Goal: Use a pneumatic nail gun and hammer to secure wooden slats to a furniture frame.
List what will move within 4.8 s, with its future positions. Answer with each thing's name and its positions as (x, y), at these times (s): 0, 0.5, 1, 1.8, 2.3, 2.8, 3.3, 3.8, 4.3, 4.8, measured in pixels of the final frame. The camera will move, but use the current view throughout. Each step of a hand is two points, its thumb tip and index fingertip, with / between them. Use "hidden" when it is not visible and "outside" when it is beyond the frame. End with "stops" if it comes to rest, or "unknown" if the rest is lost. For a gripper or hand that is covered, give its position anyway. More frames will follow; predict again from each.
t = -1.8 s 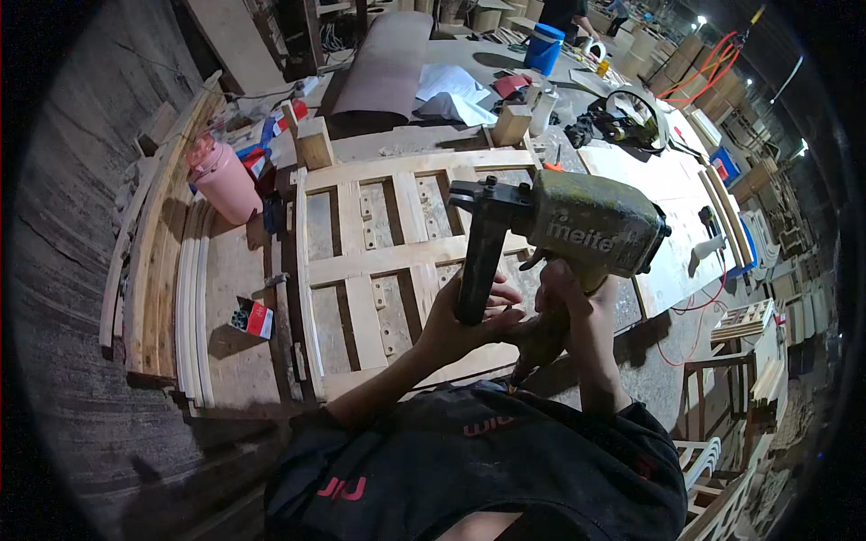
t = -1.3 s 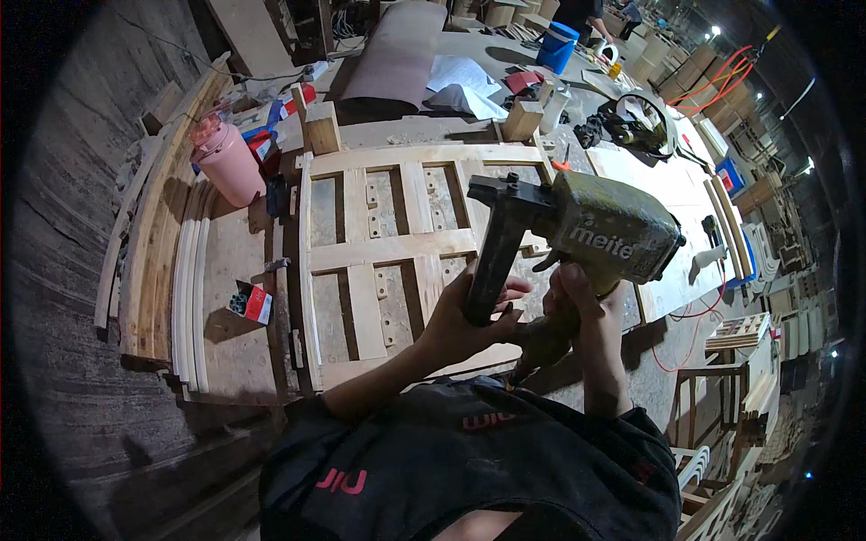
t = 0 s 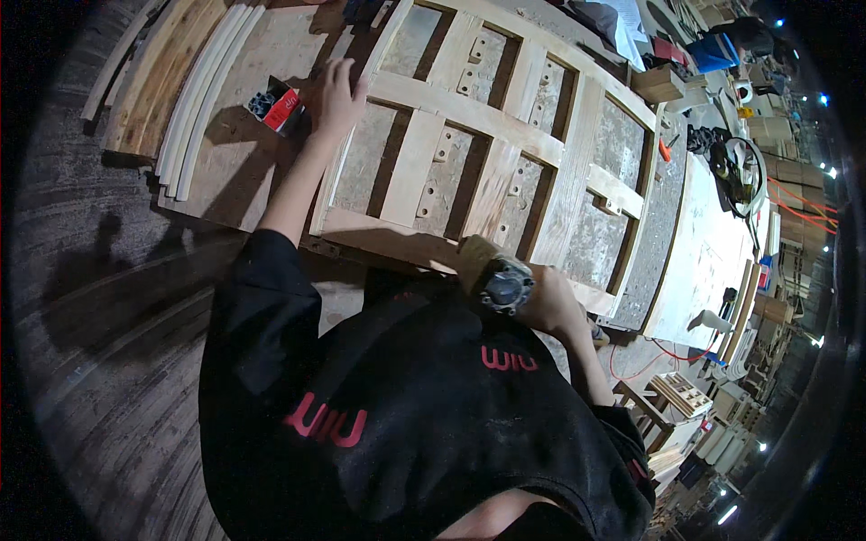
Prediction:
olive-green pneumatic nail gun: (498, 280) (549, 199) (561, 134) (557, 135) (567, 143) (540, 194) (455, 233) (445, 214) (441, 219) (451, 227)
left hand: (364, 75)/(353, 61) (374, 79)/(369, 65) (368, 73)/(369, 66) (365, 78)/(366, 69) (364, 76)/(366, 67) (362, 77)/(365, 68) (365, 74)/(367, 63) stops
right hand: (507, 303)/(515, 282) (546, 229)/(544, 201) (566, 157)/(561, 125) (563, 159)/(561, 134) (573, 166)/(572, 141) (547, 217)/(548, 204) (483, 261)/(472, 240) (475, 260)/(463, 217) (470, 261)/(461, 217) (477, 261)/(469, 227)

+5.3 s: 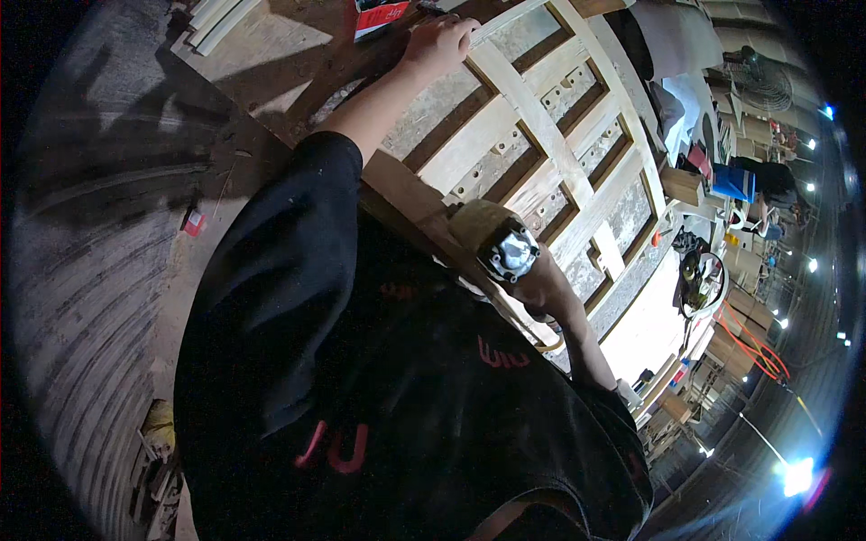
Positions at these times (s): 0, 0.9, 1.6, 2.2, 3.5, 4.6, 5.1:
olive-green pneumatic nail gun: (498, 246) (521, 276) (519, 279) (527, 290) (551, 323) (560, 330) (557, 332)
left hand: (467, 31)/(476, 24) (469, 33)/(474, 26) (467, 33)/(474, 25) (467, 32)/(474, 22) (458, 30)/(461, 23) (446, 22)/(450, 13) (444, 23)/(449, 14)
right hand: (504, 278)/(499, 249) (525, 310)/(527, 286) (523, 307)/(526, 291) (530, 323)/(537, 300) (555, 343)/(557, 327) (564, 348)/(565, 335) (561, 351)/(564, 336)

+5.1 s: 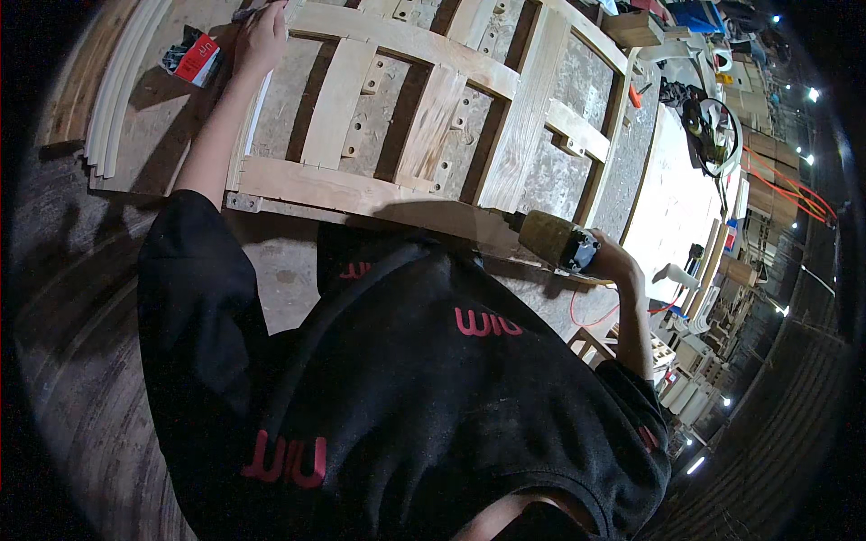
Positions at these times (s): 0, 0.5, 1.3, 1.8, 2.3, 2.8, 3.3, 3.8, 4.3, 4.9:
olive-green pneumatic nail gun: (559, 243) (580, 229) (588, 194) (588, 194) stops
claw hammer: (244, 18) (244, 18) (227, 53) (233, 47) (386, 75) (446, 207) (462, 196) (462, 206) (455, 199) (450, 139)
left hand: (276, 14)/(278, 3) (282, 9)/outside (229, 85)/(216, 73) (237, 68)/(228, 81) (347, 107)/(343, 91) (399, 209)/(422, 189) (408, 205)/(438, 181) (416, 214)/(442, 192) (408, 208)/(433, 187) (412, 161)/(427, 123)
right hand: (571, 264)/(569, 246) (588, 257)/(583, 238) (581, 214)/(593, 199) (582, 216)/(593, 201) (575, 210)/(596, 189) stops

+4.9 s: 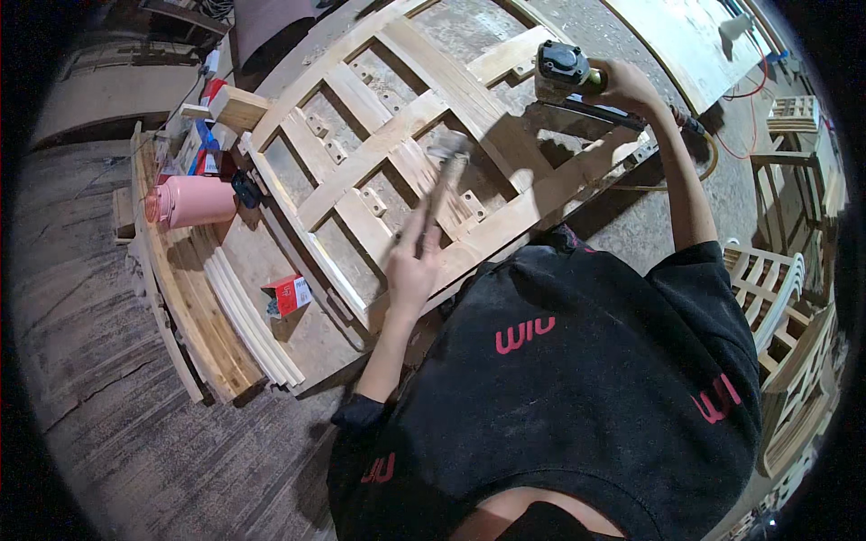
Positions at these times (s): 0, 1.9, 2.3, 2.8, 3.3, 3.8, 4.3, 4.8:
claw hammer: (438, 189) (349, 171) (351, 172) (367, 183) (370, 189) (303, 198) (290, 241) (280, 236)
left hand: (435, 227)/(417, 198) (368, 208)/(346, 186) (369, 207)/(346, 186) (384, 218)/(362, 195) (383, 228)/(357, 207) (329, 237)/(307, 229) (316, 261)/(295, 251) (306, 252)/(290, 246)

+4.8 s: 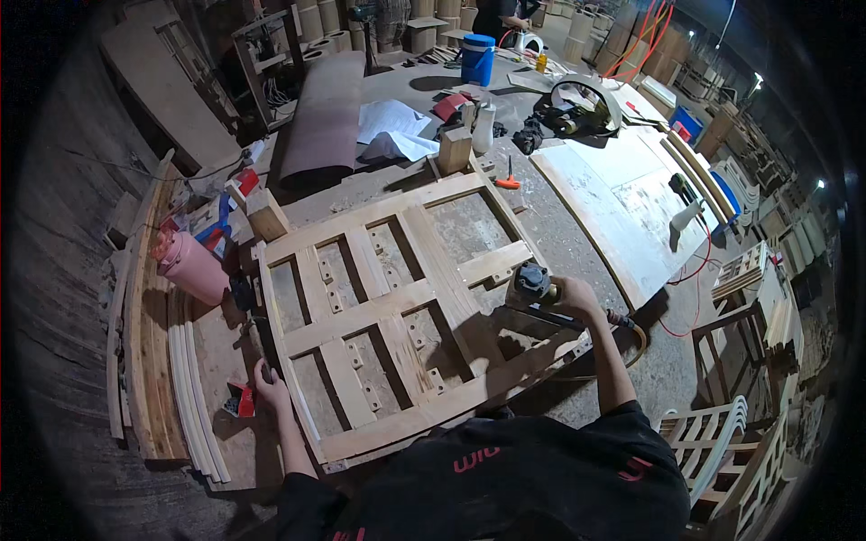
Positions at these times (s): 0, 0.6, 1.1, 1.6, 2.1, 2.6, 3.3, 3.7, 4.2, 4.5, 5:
olive-green pneumatic nail gun: (539, 292) (538, 295) (537, 292) (538, 294) (535, 296) (536, 307) (537, 292) (540, 290) (539, 291) (559, 268) (575, 257)
left hand: (274, 370)/(262, 358) (276, 348)/(267, 342) (290, 344)/(273, 334) (287, 346)/(275, 333) (290, 347)/(278, 334) (292, 347)/(281, 333) (287, 348)/(275, 335) (283, 351)/(270, 338) (276, 356)/(262, 343) (279, 358)/(265, 344) (281, 353)/(268, 338)
right hand: (546, 311)/(548, 289) (545, 309)/(549, 289) (545, 309)/(546, 283) (547, 307)/(550, 285) (549, 309)/(552, 285) (549, 315)/(553, 291) (549, 306)/(549, 281) (541, 312)/(544, 291) (543, 317)/(533, 286) (555, 300)/(544, 256) (570, 276)/(570, 242)

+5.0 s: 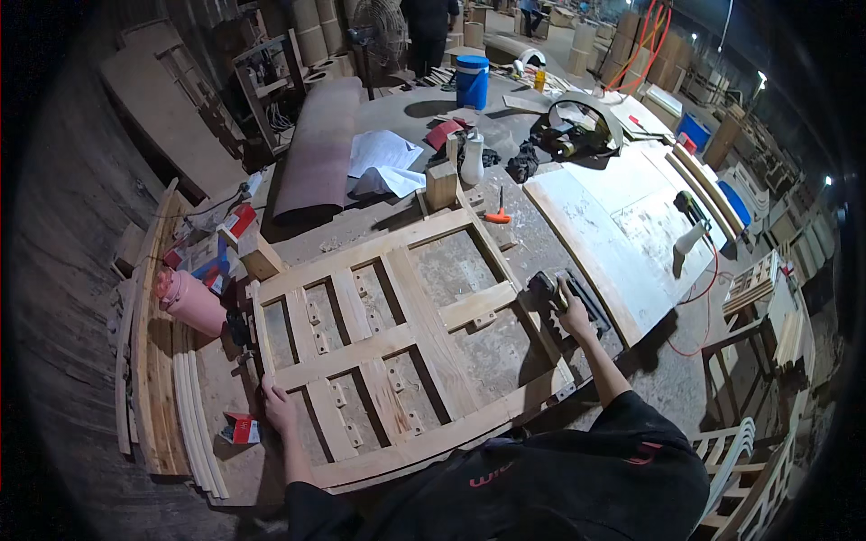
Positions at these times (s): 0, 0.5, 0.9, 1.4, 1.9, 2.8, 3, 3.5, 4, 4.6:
long curved wooden slat: (580, 257) (569, 250) (572, 245) (582, 252) (542, 286) (456, 371) stops
right hand: (561, 312)/(560, 277) (601, 282)/(615, 270) (597, 293)/(615, 286) (602, 279)/(610, 283) (582, 323)/(593, 322) (507, 380)/(509, 366) (511, 377)/(509, 364) (507, 375)/(513, 361) (505, 378)/(512, 364) (504, 382)/(512, 368)

